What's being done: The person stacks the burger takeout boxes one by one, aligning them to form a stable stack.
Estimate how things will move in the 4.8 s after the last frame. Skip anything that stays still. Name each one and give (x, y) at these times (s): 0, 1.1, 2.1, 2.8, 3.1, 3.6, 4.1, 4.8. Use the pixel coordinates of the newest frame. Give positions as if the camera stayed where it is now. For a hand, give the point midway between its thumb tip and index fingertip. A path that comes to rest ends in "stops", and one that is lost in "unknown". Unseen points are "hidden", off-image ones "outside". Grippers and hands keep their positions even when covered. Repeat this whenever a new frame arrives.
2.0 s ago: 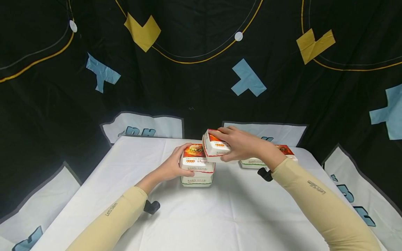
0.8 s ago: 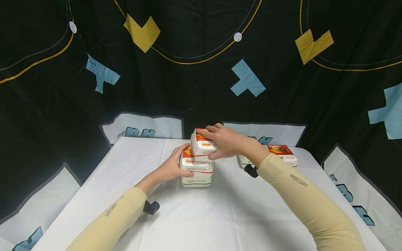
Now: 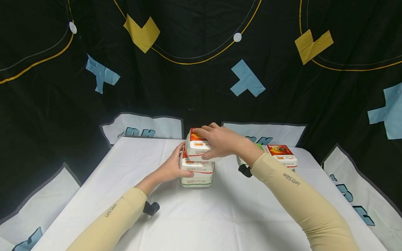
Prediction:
left hand: (186, 156) (187, 157) (187, 158) (188, 159) (188, 155) (189, 156) (184, 146) (188, 141)

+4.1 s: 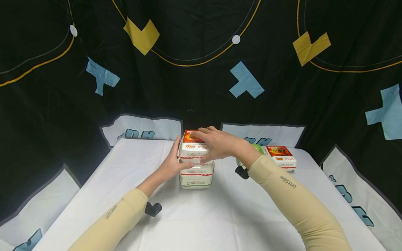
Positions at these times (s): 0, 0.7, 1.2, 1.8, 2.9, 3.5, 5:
right hand: (191, 149) (191, 150) (190, 150) (195, 148) (220, 146) (228, 147) (237, 152)

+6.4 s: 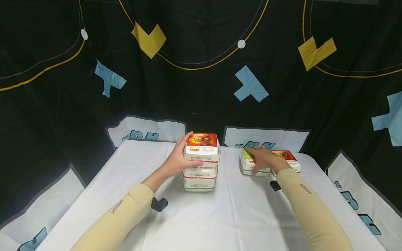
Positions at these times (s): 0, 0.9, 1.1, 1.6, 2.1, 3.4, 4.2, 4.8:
green and white burger box: (255, 162) (254, 163) (254, 163) (254, 163) (254, 163) (253, 159) (253, 156) (250, 152)
right hand: (242, 160) (242, 161) (242, 161) (242, 161) (242, 160) (243, 157) (243, 153) (242, 149)

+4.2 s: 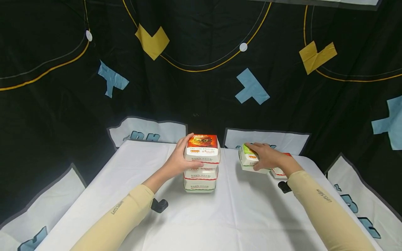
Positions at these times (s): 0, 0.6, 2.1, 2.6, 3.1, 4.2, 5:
green and white burger box: (254, 158) (251, 153) (247, 149) (242, 144) (238, 140) (228, 135) (218, 134)
right hand: (244, 155) (243, 151) (240, 148) (235, 144) (232, 139) (221, 134) (211, 133)

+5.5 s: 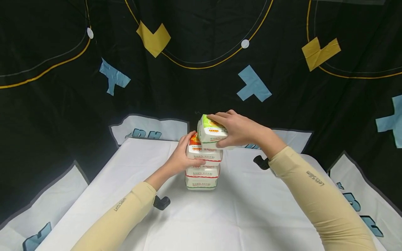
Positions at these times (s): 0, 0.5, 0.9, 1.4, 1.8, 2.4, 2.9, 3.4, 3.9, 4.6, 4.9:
green and white burger box: (214, 132) (211, 132) (208, 133) (207, 133) (206, 134) stops
left hand: (195, 145) (195, 145) (197, 146) (196, 146) (196, 145) (196, 146) (196, 148) (193, 141) (189, 128) stops
right hand: (207, 130) (204, 131) (201, 131) (200, 131) (198, 132) stops

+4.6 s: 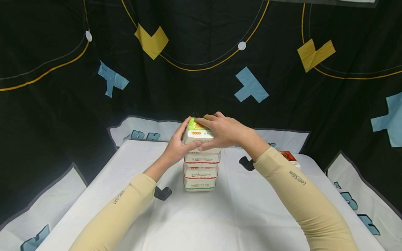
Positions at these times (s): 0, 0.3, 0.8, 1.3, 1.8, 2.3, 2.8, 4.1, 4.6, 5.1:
right hand: (193, 135) (195, 134) (209, 133) (224, 134) (239, 140) (246, 142) (255, 145) (264, 151) (265, 154) (266, 157)

